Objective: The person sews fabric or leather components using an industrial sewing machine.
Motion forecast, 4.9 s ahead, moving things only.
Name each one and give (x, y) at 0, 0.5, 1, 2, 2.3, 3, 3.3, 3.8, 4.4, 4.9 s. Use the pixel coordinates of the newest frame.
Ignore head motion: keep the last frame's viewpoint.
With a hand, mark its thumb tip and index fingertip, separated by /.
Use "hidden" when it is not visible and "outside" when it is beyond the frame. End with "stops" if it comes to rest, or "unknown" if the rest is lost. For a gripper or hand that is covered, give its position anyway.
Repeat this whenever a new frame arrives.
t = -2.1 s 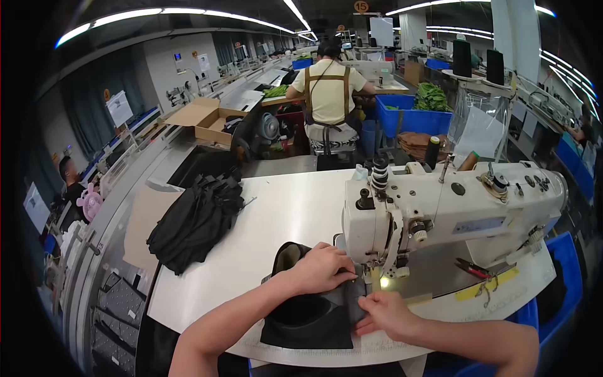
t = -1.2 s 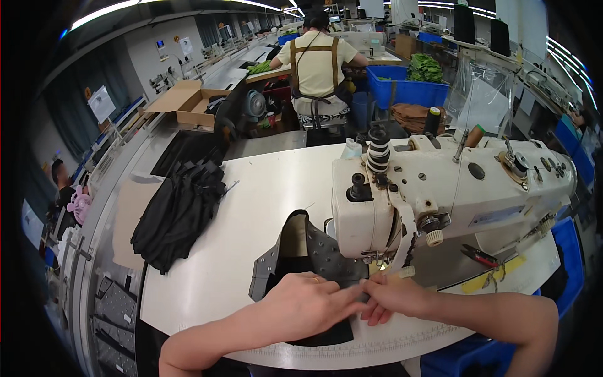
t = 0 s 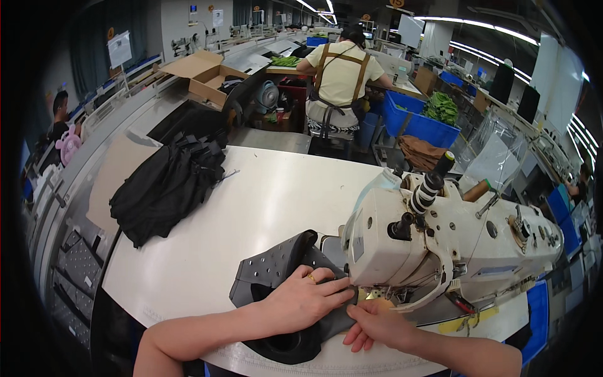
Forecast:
grey and black dotted fabric piece: (287, 287) (289, 286) (289, 286) (285, 292) (285, 290) (286, 300) (283, 294) (287, 288) (287, 286) (288, 278)
left hand: (331, 305)/(348, 291) (331, 306)/(348, 292) (328, 305)/(349, 291) (335, 314)/(341, 303) (332, 311)/(340, 303) (325, 313)/(346, 306) (327, 306)/(347, 299) (330, 314)/(346, 302) (330, 308)/(348, 297) (327, 298)/(347, 287)
right hand: (348, 309)/(349, 323) (347, 309)/(347, 325) (347, 308)/(345, 322) (364, 327)/(358, 310) (360, 327)/(355, 310) (362, 331)/(356, 315) (363, 332)/(357, 318) (372, 329)/(360, 321) (370, 324)/(361, 317) (369, 319)/(365, 313)

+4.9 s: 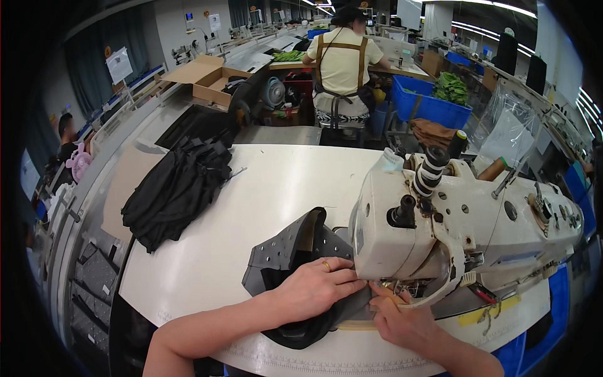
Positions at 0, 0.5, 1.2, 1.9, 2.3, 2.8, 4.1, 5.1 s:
grey and black dotted fabric piece: (300, 273) (301, 268) (304, 254) (303, 247) (300, 249) (301, 249) (302, 249) (271, 187)
left hand: (340, 292)/(360, 280) (340, 291)/(358, 279) (335, 278)/(358, 278) (336, 271)/(361, 272) (341, 270)/(363, 273) (342, 267)/(362, 273) (341, 269)/(364, 272) (277, 151)/(275, 151)
right hand: (385, 313)/(381, 307) (388, 313)/(376, 300) (381, 309)/(367, 292) (387, 311)/(375, 295) (474, 337)/(467, 327) (580, 204)/(572, 210) (578, 255)/(575, 250) (430, 348)/(430, 332)

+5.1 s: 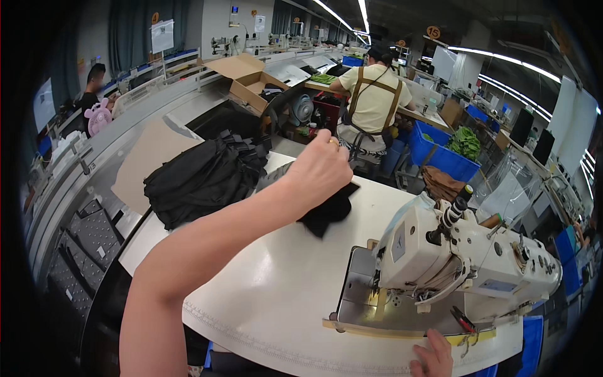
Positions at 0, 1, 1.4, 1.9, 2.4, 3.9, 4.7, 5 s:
grey and black dotted fabric piece: (318, 200) (307, 284) (318, 284) (322, 281) (325, 292) stops
black lining piece with grey strip: hidden hidden hidden hidden (190, 173) (270, 330) (248, 349) (258, 347)
left hand: (326, 171)/(324, 170) (345, 321)/(360, 304) (361, 314)/(369, 296) (364, 316)/(372, 296) (222, 167)/(221, 155) (261, 314)/(271, 287) (245, 349)/(249, 333) (251, 364)/(252, 357)
right hand: (416, 362)/(419, 346) (363, 340)/(354, 326) (375, 334)/(369, 322) outside outside (298, 316)/(298, 308) (276, 359)/(271, 349) (277, 374)/(272, 363)

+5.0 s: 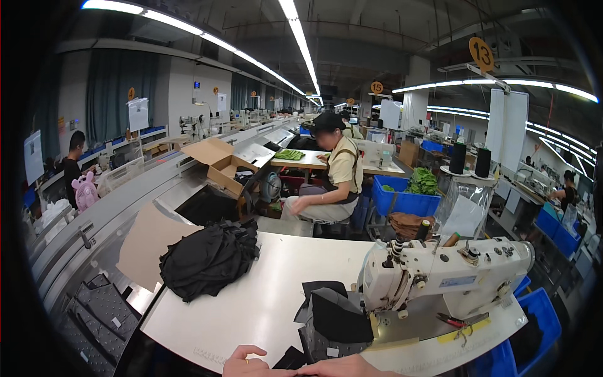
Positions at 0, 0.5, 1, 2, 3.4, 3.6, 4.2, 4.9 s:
black lining piece with grey strip: (292, 364) (247, 348) (309, 312) (313, 310) (308, 311) (308, 308) stops
left hand: outside/(290, 370) (247, 316)/(252, 308) (341, 331)/(350, 319) (346, 337)/(359, 327) (352, 338)/(363, 328) (353, 335)/(363, 325) stops
right hand: outside/(305, 373) (334, 374)/(330, 344) (336, 375)/(330, 357) (374, 358)/(368, 348) (378, 345)/(373, 334) (377, 341)/(376, 334) (376, 340)/(377, 334) (375, 340)/(371, 327)

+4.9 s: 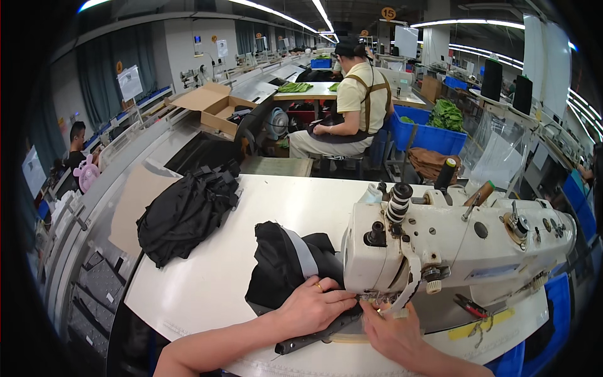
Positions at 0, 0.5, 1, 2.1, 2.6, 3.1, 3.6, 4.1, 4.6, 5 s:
grey and black dotted fabric piece: (317, 296) (317, 294) (316, 289) (311, 288) (261, 286) (232, 310) (189, 293) stops
black lining piece with grey strip: (285, 270) (287, 266) (288, 261) (304, 254) (292, 258) (277, 298) (234, 289) (294, 365) outside outside
left hand: (338, 312)/(354, 302) (339, 309)/(353, 299) (340, 302)/(353, 294) (351, 303)/(361, 294) (318, 325)/(325, 319) (268, 247)/(264, 229) (242, 311)/(246, 287) outside/(284, 343) outside/(261, 362) (219, 363)/(223, 355)
right hand: (370, 322)/(366, 305) (370, 323)/(366, 308) (370, 322)/(365, 310) (375, 318)/(370, 307) (374, 367)/(365, 360) unknown

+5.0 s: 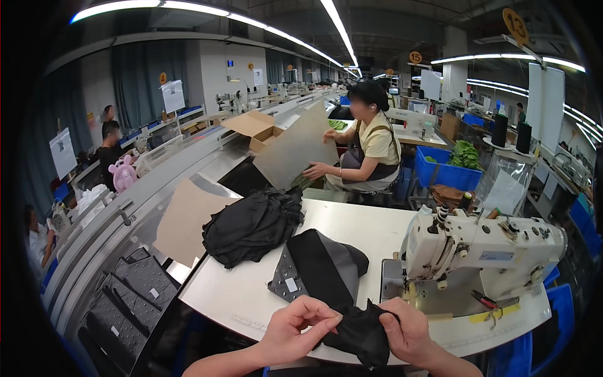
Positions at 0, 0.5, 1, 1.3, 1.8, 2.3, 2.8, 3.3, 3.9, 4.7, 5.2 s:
grey and black dotted fabric piece: (318, 270) (318, 270) (318, 270) (318, 270) (318, 270) (318, 270) (304, 300) (251, 340) (349, 282) (376, 278) (378, 273)
black lining piece with grey strip: (362, 336) (350, 340) (346, 343) (336, 346) (328, 355) (302, 347) (300, 317) (264, 337) (319, 296) (337, 303) (339, 297)
left hand: (334, 322)/(336, 315) (339, 344)/(330, 336) (332, 328)/(339, 310) (326, 322)/(334, 318) (341, 339)/(344, 328) (308, 344)/(315, 338) (307, 291)/(310, 286) (284, 316)/(279, 302) (372, 323)/(381, 308) (388, 319)/(394, 299) (379, 313)/(390, 302)
right hand: (378, 316)/(377, 311) (369, 329)/(369, 321) (363, 324)/(363, 316) (354, 332)/(354, 324) (353, 326)/(351, 322) (310, 256)/(322, 225) (317, 284)/(315, 284) (304, 308)/(299, 307) (385, 302)/(378, 300) (408, 319)/(401, 310) (404, 329)/(398, 318)

